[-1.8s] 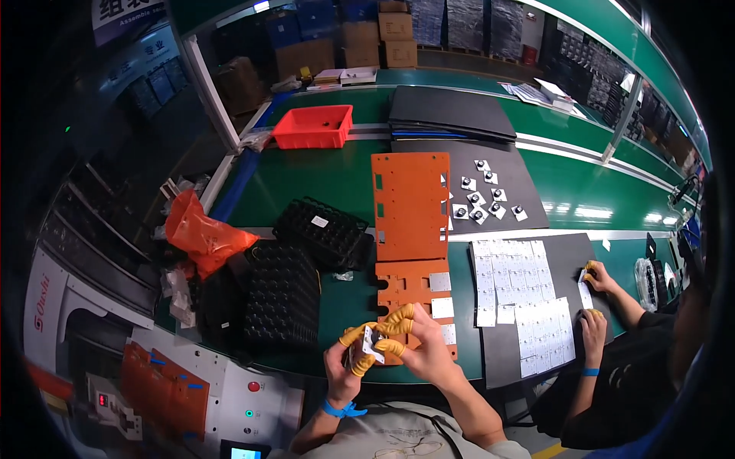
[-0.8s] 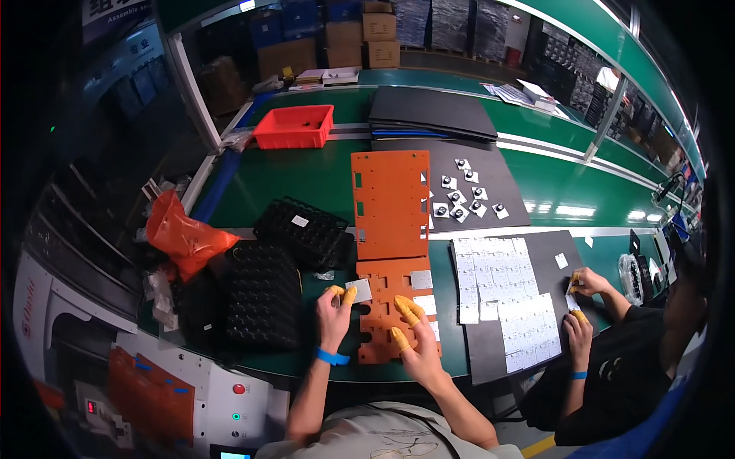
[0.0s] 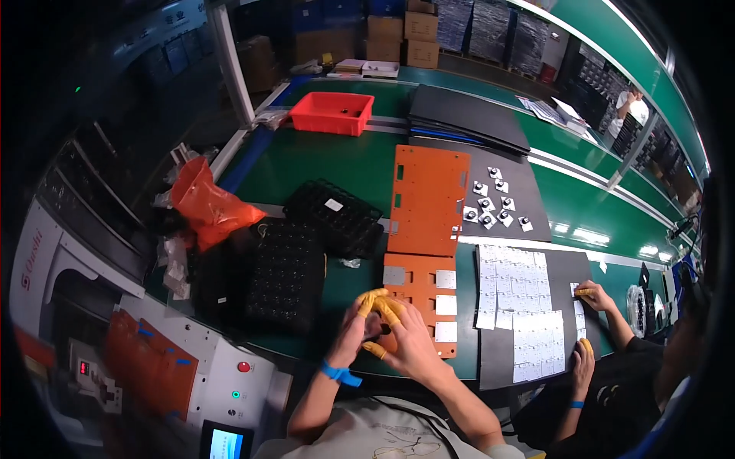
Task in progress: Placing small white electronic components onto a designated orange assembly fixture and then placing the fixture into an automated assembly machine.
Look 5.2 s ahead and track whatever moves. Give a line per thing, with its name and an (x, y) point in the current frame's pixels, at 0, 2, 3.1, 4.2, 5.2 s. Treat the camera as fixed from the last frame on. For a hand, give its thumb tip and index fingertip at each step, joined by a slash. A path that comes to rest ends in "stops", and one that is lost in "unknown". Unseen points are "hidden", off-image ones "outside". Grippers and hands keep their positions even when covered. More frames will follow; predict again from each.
small white square circuit board: hidden (343, 348) (346, 345) (380, 352) (398, 333)
black plastic compartment tray: (284, 273) (325, 207) (332, 208) stops
left hand: (368, 297)/(378, 292) (334, 348)/(355, 341) (345, 354)/(346, 329) (381, 358)/(371, 337) (387, 339)/(388, 330)
right hand: (374, 342)/(378, 309) (338, 220)/(327, 187) (355, 340)/(355, 321) (395, 355)/(398, 339) (398, 346)/(402, 328)

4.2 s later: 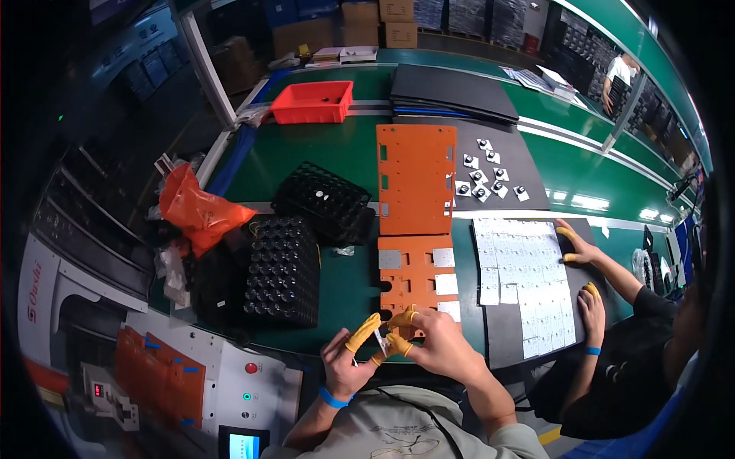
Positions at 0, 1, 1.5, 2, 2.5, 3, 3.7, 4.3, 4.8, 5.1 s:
small white square circuit board: (380, 340) (399, 318) (380, 291) (389, 285) stops
small white square circuit board: hidden hidden hidden hidden (348, 350) (333, 351) (347, 345) (362, 346) (378, 332) (391, 314)
left hand: (384, 345)/(371, 324) (388, 325)/(389, 316) (371, 291)/(365, 292) (374, 288)/(366, 280) (330, 345)/(353, 327) (325, 358)/(336, 339) (363, 359)/(338, 328) (374, 345)/(353, 325) (394, 339)/(373, 313) (400, 325)/(385, 301)
right hand: (396, 341)/(398, 325) (400, 331)/(403, 313) (408, 325)/(410, 313) (383, 352)/(383, 331) (347, 360)/(340, 331) (294, 302)/(304, 288) (360, 346)/(360, 331) (370, 342)/(373, 335) (386, 328)/(389, 315) (399, 331)/(402, 307)

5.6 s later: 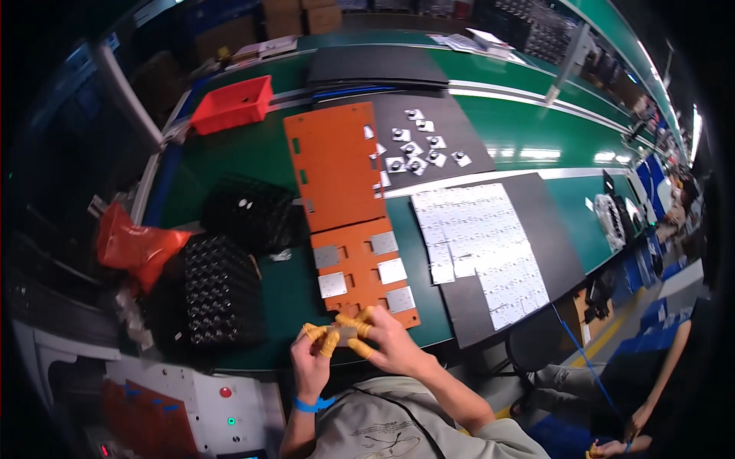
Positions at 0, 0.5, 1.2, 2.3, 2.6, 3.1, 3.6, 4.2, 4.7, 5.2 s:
orange hinged assembly fixture: (348, 220) (348, 220) (348, 220) (348, 220) (363, 214) (366, 265) (368, 263) (364, 212) (263, 227) (132, 444)
orange hinged assembly fixture: (144, 421) (144, 421) (144, 421) (144, 421) (144, 421) (144, 421) (144, 421) (139, 423) (121, 428) outside
small white square circuit board: (346, 335) (339, 314) (341, 310) (345, 307) (345, 307) hidden hidden hidden hidden hidden
left hand: (332, 334)/(328, 331) (331, 315)/(327, 317) (335, 314)/(328, 316) (335, 315)/(327, 318) (356, 337)/(330, 326) (354, 335)/(329, 322) (299, 381)/(293, 373) (155, 434)/(170, 419) (123, 447)/(123, 439) outside
right hand: (353, 342)/(347, 321) (396, 323)/(392, 303) (546, 233)/(579, 161) (310, 233)/(303, 198) (360, 140)/(372, 134) (402, 345)/(404, 324) (410, 296)/(395, 283) (413, 276)/(391, 258) (366, 310)/(333, 285) outside/(144, 447)

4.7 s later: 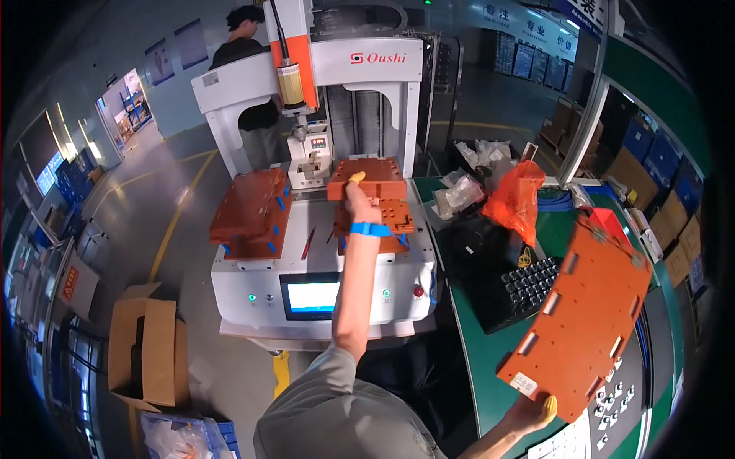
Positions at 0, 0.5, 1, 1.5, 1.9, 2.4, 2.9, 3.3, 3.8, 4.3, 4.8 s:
orange hinged assembly fixture: (580, 319) (391, 199) (375, 198) (375, 191) (374, 198) (381, 193) stops
orange hinged assembly fixture: (366, 179) (291, 289) (293, 338) (290, 330) (292, 327) (322, 325) (363, 333) (424, 364) (506, 393) (540, 397) (545, 401)
left hand: (350, 175)/(355, 177) (256, 326)/(259, 296) (262, 372)/(266, 342) (260, 360)/(265, 335) (259, 356)/(266, 333) (271, 346)/(288, 329) (298, 343)/(317, 331) (346, 336)/(380, 339) (475, 369)/(489, 368) (502, 390)/(509, 391) (496, 377)/(507, 373)
right hand: (547, 402)/(555, 377) (420, 238)/(413, 220) (384, 203)/(378, 195) (396, 199)/(379, 196) (365, 234)/(370, 241) (385, 294)/(385, 273) (380, 332)/(380, 320) (395, 371)/(402, 356) outside/(419, 449) (500, 423)/(536, 398) (510, 435)/(534, 406)

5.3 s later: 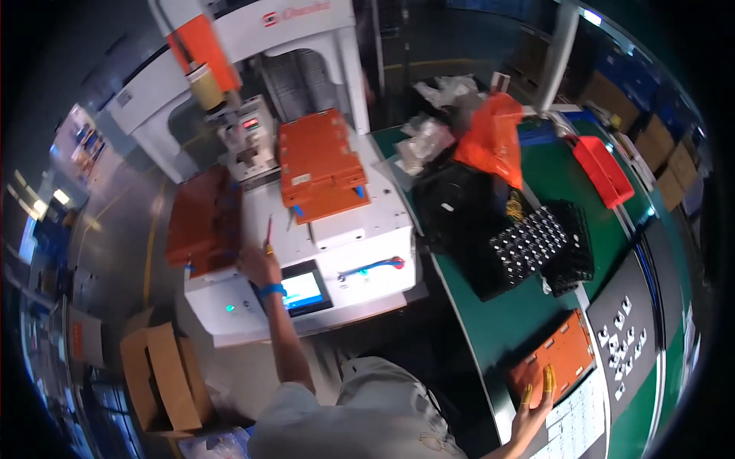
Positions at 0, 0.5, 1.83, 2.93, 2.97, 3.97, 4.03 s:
thin red pen-like tool: (269, 234) (258, 245) (583, 304) (509, 386) (506, 388) (497, 384) (497, 381)
left hand: (260, 249)/(251, 250) (260, 261)/(256, 261) (480, 351)/(492, 350) (496, 362)/(496, 359) (492, 362)/(493, 358) (487, 347)/(486, 346) (487, 343)/(487, 342)
right hand: (529, 388)/(547, 371) (523, 389)/(536, 373) (581, 317)/(578, 322) (516, 410)/(516, 402) (512, 410)/(512, 403) (508, 409)/(503, 400) (508, 407)/(502, 398)

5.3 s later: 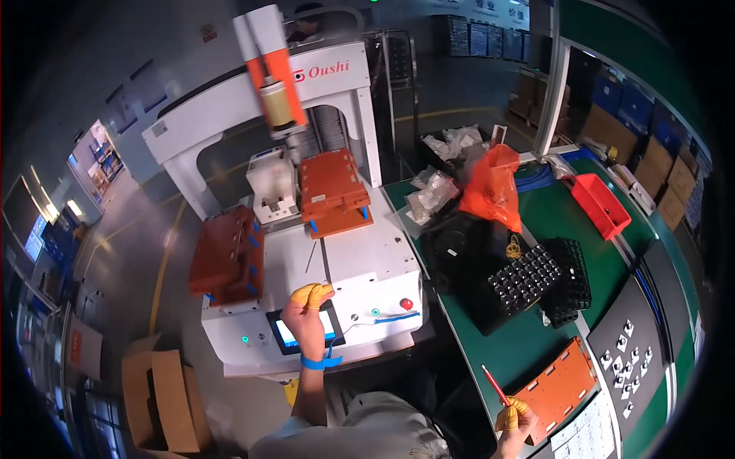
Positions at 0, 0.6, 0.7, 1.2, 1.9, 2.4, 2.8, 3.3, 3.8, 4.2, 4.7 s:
orange hinged assembly fixture: (551, 390) (551, 390) (551, 390) (551, 390) (551, 390) (551, 390) (551, 390) (551, 390) (566, 390) (576, 365) (582, 366)
thin red pen-like tool: (496, 387) (488, 382) (488, 380) (489, 356) (390, 339) (288, 272) (295, 267) stops
left hand: (318, 287)/(319, 286) (310, 282)/(310, 277) (303, 281)/(302, 275) (250, 170)/(248, 166) (384, 355)/(386, 363) (418, 396)/(424, 395) (425, 402)/(436, 392) (502, 408)/(512, 385) (499, 403)/(507, 383) (493, 404)/(501, 385) (524, 373)/(525, 367)
right hand: (511, 406)/(504, 400) (503, 402)/(498, 396) (502, 400)/(497, 395) (508, 374)/(501, 369) (416, 352)/(409, 355) (300, 278)/(292, 281) (317, 326)/(314, 314) (514, 419)/(543, 400) (605, 373)/(620, 367) (643, 318)/(657, 317) (562, 386)/(567, 382)

